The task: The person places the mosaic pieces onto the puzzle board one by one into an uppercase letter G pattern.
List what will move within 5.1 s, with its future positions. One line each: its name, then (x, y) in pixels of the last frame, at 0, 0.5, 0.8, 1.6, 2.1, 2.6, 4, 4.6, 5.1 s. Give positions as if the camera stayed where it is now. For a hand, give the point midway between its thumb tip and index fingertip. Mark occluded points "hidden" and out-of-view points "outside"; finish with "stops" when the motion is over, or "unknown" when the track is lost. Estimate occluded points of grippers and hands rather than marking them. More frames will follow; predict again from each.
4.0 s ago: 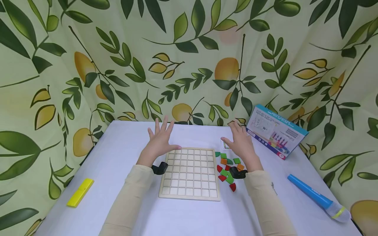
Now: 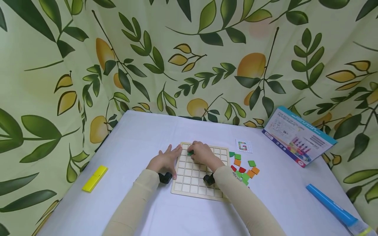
light green square tile: (237, 157) (237, 156) (237, 156) (231, 153) (205, 152) (197, 154) stops
right hand: (190, 155) (228, 151) (240, 158) (232, 155) (206, 154) (199, 157) (211, 154) (235, 162) (239, 166)

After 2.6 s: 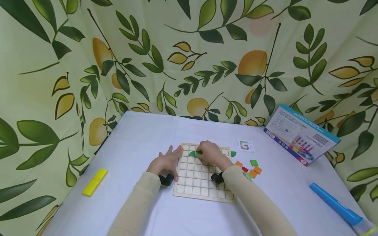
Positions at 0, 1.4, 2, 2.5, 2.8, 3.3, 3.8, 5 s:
orange square tile: (239, 164) hidden hidden (239, 163) (234, 157) (212, 154) (206, 155) (205, 155)
right hand: (200, 158) (212, 154) (237, 162) (241, 166) (235, 161) (213, 156) (207, 156) (235, 156)

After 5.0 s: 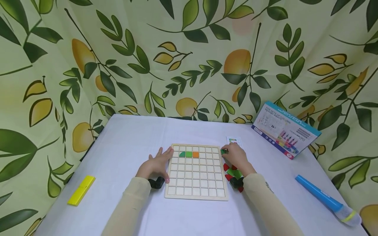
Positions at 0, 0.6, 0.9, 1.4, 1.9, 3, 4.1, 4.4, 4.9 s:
dark green quarter-circle tile: (224, 151) (225, 153) (227, 154) (226, 153) (206, 153) (202, 154) stops
light green square tile: (243, 159) (243, 159) (243, 159) (243, 159) (243, 159) hidden (242, 158) (235, 152) (194, 153)
right hand: (224, 154) (227, 157) (228, 159) (226, 156) (206, 155) (223, 153) (243, 160) (235, 156) (194, 155)

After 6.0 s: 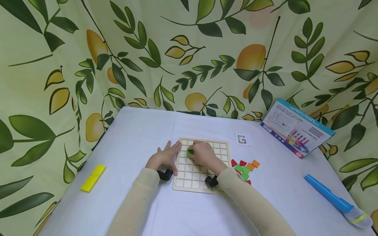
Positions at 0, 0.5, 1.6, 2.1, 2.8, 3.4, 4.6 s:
orange square tile: (255, 164) (255, 164) (255, 163) (223, 152) (190, 159) stops
right hand: (190, 154) (224, 149) (258, 165) (224, 155) (191, 161) (196, 155) (240, 169)

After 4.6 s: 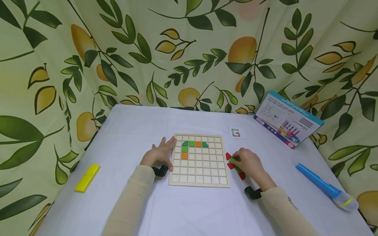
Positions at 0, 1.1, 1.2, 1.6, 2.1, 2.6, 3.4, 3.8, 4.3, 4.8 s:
light green square tile: (232, 160) (215, 153) (204, 153) (184, 161) stops
red quarter-circle tile: (228, 156) (228, 156) (228, 156) (228, 156) (228, 156) (228, 156) (228, 156) (229, 154) (219, 152) (185, 167)
right hand: (234, 162) (215, 156) (206, 156) (185, 162) (183, 164) (187, 162) (236, 156) (230, 156) (218, 155) (186, 170)

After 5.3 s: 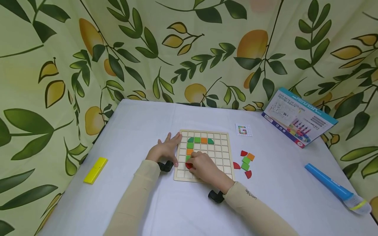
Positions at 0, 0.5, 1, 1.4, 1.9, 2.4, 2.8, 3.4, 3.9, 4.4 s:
light green square tile: (246, 160) (246, 160) (246, 160) (246, 160) (246, 161) (247, 161) (234, 157) (198, 166) stops
right hand: (189, 168) (188, 169) (217, 156) (253, 156) (249, 163) (249, 164) (235, 160) (199, 169) (205, 167) (249, 157)

